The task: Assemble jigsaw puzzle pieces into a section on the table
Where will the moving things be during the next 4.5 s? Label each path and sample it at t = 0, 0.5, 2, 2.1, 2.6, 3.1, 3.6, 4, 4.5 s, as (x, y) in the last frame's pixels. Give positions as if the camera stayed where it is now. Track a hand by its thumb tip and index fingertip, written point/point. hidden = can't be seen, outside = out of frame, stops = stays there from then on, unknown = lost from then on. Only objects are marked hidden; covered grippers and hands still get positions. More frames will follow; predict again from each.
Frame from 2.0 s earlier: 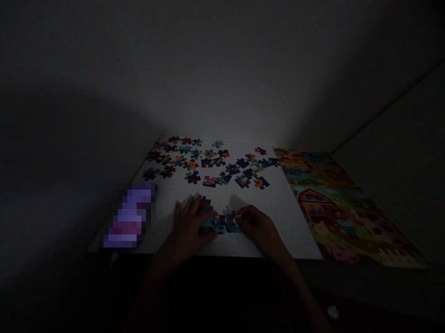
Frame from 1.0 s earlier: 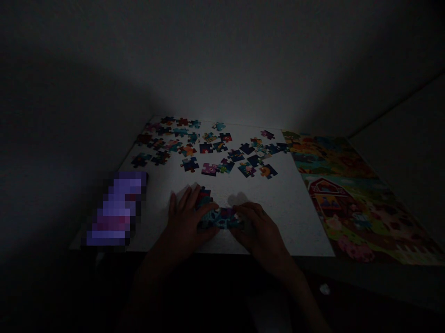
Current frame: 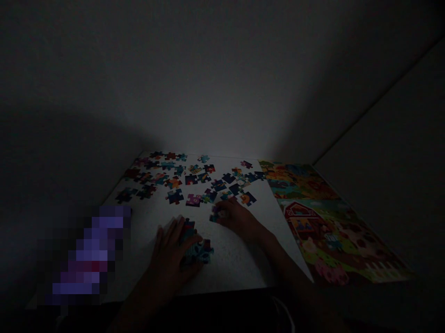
purple and teal puzzle piece with white figure: (218, 215) (208, 214) stops
right hand: (219, 222)/(214, 210) (230, 198)/(232, 197) (216, 191)/(212, 190) (209, 192)/(207, 190) (232, 181)/(227, 179) (219, 189)/(212, 188) (261, 177)/(255, 174) (262, 179)/(255, 173) (237, 176)/(236, 171)

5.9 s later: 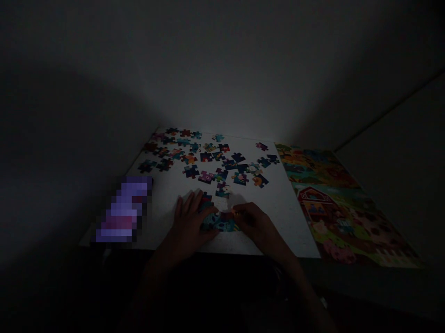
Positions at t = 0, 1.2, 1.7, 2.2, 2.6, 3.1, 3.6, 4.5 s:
puzzle piece with orange coral pattern: (236, 217) (227, 223) stops
teal and navy puzzle piece with pink spot: (240, 179) (240, 179) (240, 179) (240, 179) (239, 178) (241, 208) (240, 229) (240, 228)
left hand: (212, 227)/(215, 212) (203, 232)/(204, 217) (224, 256)/(227, 237) (222, 248)/(224, 232) (229, 251)/(224, 232) (232, 250)/(226, 231) (226, 253)/(223, 233) (229, 251)/(224, 234)
right hand: (236, 219)/(233, 211) (241, 230)/(237, 225) (236, 232)/(234, 228) (250, 180)/(247, 175) (239, 184)/(240, 178) (244, 215)/(243, 205) (239, 238)/(235, 222) (240, 238)/(234, 221)

